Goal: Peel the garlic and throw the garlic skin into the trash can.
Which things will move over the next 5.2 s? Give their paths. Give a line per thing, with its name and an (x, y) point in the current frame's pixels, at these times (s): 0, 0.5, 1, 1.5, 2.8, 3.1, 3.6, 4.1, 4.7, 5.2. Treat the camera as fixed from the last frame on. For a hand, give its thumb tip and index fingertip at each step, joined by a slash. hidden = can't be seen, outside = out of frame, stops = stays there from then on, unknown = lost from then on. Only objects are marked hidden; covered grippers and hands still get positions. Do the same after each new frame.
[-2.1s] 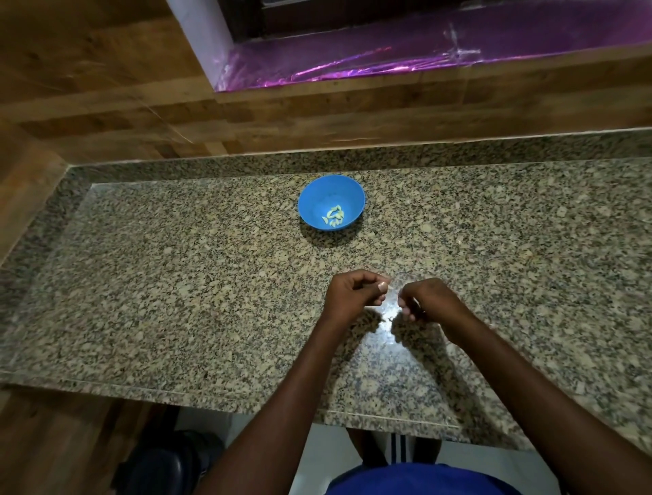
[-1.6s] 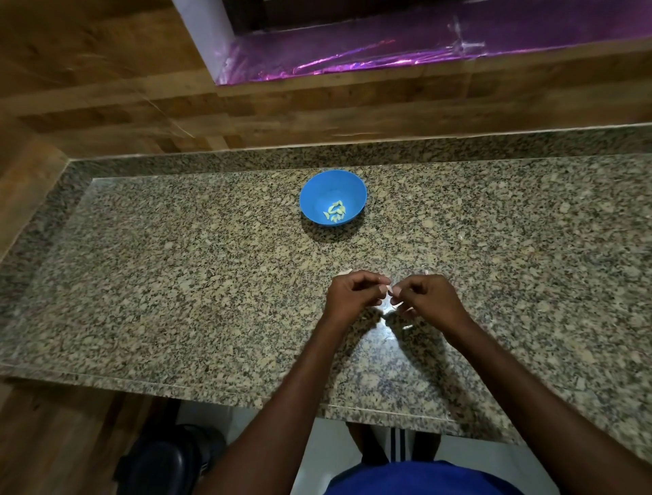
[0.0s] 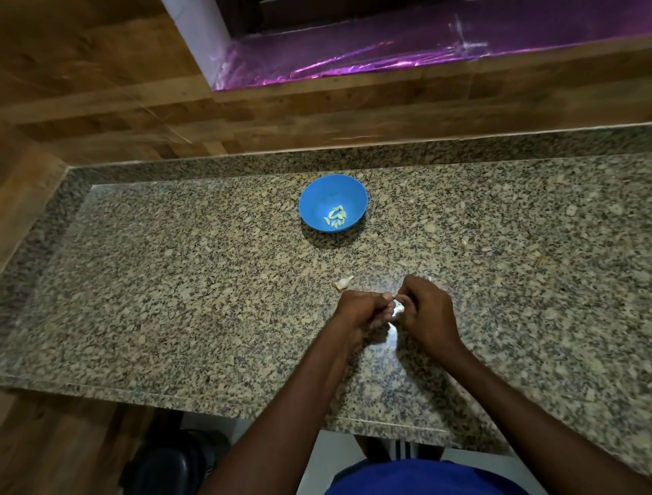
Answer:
small garlic clove: (393, 298) (392, 287) (393, 286) (391, 298) (393, 304) (393, 305) (386, 277) (387, 283) stops
bits of garlic skin: hidden hidden hidden hidden hidden (402, 308) (417, 307) hidden hidden (424, 303)
left hand: (391, 299)/(392, 303) (383, 285)/(387, 288) (388, 285)/(389, 289) (387, 295)/(387, 303) (387, 299)/(388, 308) (390, 299)/(390, 309) (384, 273)/(386, 276) (391, 319)/(393, 292) (394, 311)/(397, 307) (384, 338)/(391, 333)
right hand: (406, 294)/(409, 304) (400, 293)/(397, 297) (397, 284)/(398, 303) (401, 305)/(408, 312) (406, 307)/(406, 317) (407, 307)/(402, 311) (431, 306)/(416, 308) (433, 310)/(424, 304) (434, 322)/(433, 314) (431, 308)/(423, 304)

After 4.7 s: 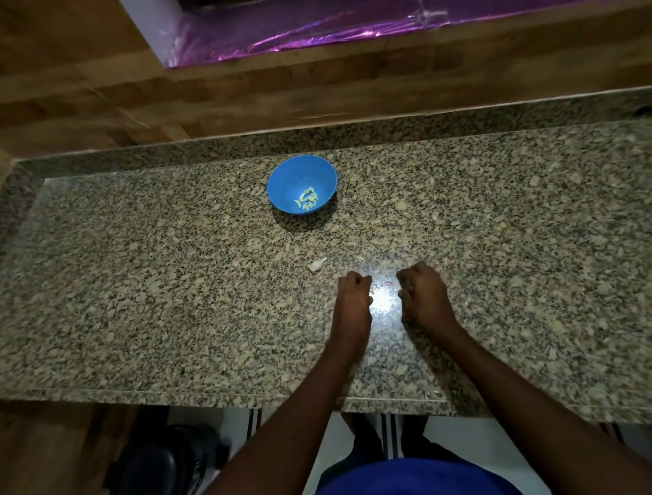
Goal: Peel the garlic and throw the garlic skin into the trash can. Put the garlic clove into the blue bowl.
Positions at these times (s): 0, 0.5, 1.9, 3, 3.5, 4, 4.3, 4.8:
bits of garlic skin: hidden (396, 280) (162, 405) outside hidden hidden hidden hidden
left hand: (368, 289)/(370, 285) (359, 316)/(365, 311) (130, 437)/(127, 431) outside unknown
right hand: (407, 298)/(405, 290) (404, 284)/(396, 281) (167, 410)/(159, 416) outside (143, 472)/(150, 467) (87, 481)/(110, 484) (84, 475)/(91, 480) (95, 426)/(90, 435)

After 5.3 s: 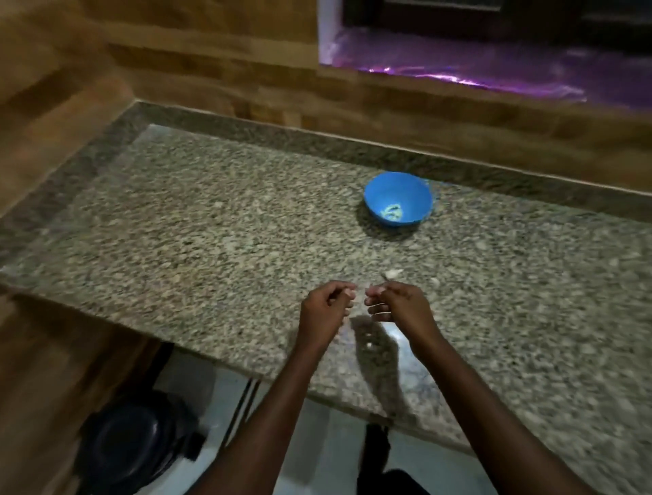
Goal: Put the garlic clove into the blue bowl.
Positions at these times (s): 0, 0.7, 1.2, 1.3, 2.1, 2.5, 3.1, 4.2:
partial garlic bulb: (392, 274) (392, 274) (392, 274) (392, 274) (396, 276) (418, 266) (427, 261) (382, 266)
small garlic clove: (434, 281) (419, 230) (409, 197) hidden hidden hidden hidden hidden
left hand: (348, 293)/(356, 290) (387, 295)/(377, 263) (387, 296)/(376, 265) (386, 296)/(375, 266) (385, 273)/(385, 265) (412, 272)/(414, 266) (420, 264)/(420, 258) (370, 265)/(375, 261)
right hand: (377, 294)/(367, 298) (444, 285)/(441, 283) (411, 198)/(408, 198) (413, 203)/(410, 200) (401, 283)/(400, 276) (425, 270)/(422, 269) (433, 266)/(427, 266) (437, 290)/(432, 292)

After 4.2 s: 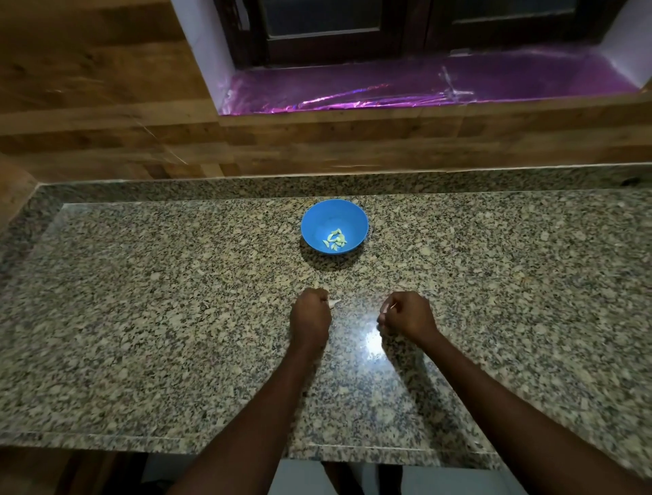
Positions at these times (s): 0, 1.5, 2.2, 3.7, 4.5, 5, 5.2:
small garlic clove: (388, 307) (383, 310) (381, 310) (373, 318) (377, 316) stops
left hand: (321, 304)/(326, 298) (384, 313)/(381, 310) (374, 309)/(377, 305) (370, 321)/(369, 323) (373, 317)/(372, 317) (380, 321)/(378, 328) (379, 316)/(377, 318)
right hand: (390, 314)/(385, 318) (383, 311)/(386, 325) (390, 314)/(385, 324) (384, 328)/(378, 331) (387, 324)/(381, 329) (389, 325)/(394, 330) (395, 321)/(395, 329)

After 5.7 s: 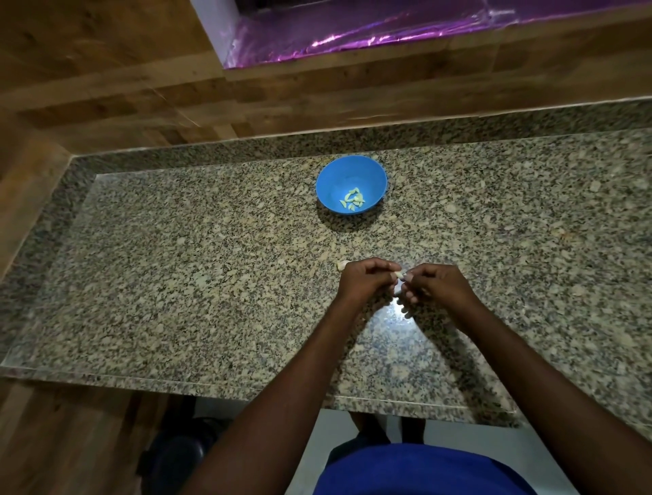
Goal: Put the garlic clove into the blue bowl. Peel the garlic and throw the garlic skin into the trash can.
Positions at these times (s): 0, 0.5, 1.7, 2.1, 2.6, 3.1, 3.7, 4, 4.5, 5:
bits of garlic skin: hidden hidden (413, 275) (409, 278) (414, 280) (417, 290) (416, 306) (395, 312) (230, 387) outside
left hand: (395, 280)/(398, 271) (397, 279)/(395, 279) (394, 271)/(394, 267) (397, 279)/(396, 274) (383, 274)/(391, 266) (362, 289)/(369, 275) (376, 312)/(381, 307) (342, 325)/(351, 325) (201, 413)/(198, 407) outside
right hand: (406, 279)/(406, 284) (407, 279)/(410, 283) (413, 274)/(409, 282) (406, 274)/(403, 282) (414, 281)/(412, 286) (421, 291)/(418, 298) (418, 307)/(416, 314) (398, 319)/(394, 320) (233, 392)/(231, 392) outside

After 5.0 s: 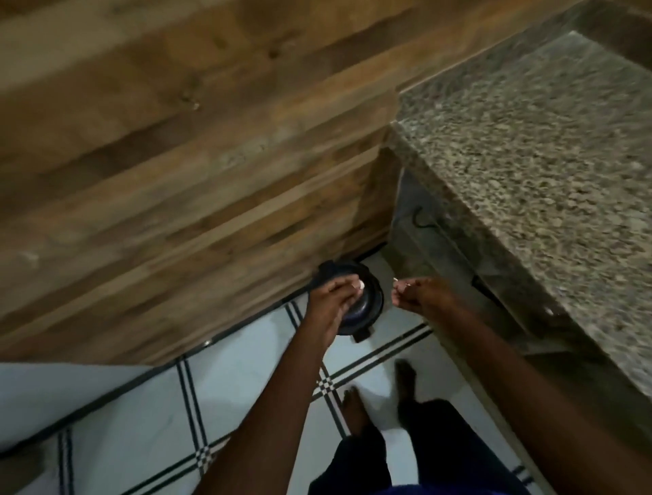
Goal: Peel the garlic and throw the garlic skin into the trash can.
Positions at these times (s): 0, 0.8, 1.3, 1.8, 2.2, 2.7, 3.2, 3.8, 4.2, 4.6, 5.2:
bits of garlic skin: (396, 283) (351, 291) hidden hidden hidden hidden hidden hidden hidden hidden hidden
left hand: (357, 289)/(358, 281) (334, 298)/(337, 293) (342, 292)/(345, 291) (344, 277)/(347, 275) (445, 286)/(453, 290) outside outside outside outside outside outside
right hand: (400, 291)/(396, 290) (362, 277)/(355, 292) (355, 289)/(351, 296) (378, 280)/(372, 280) (508, 308)/(491, 321) outside outside outside outside outside outside

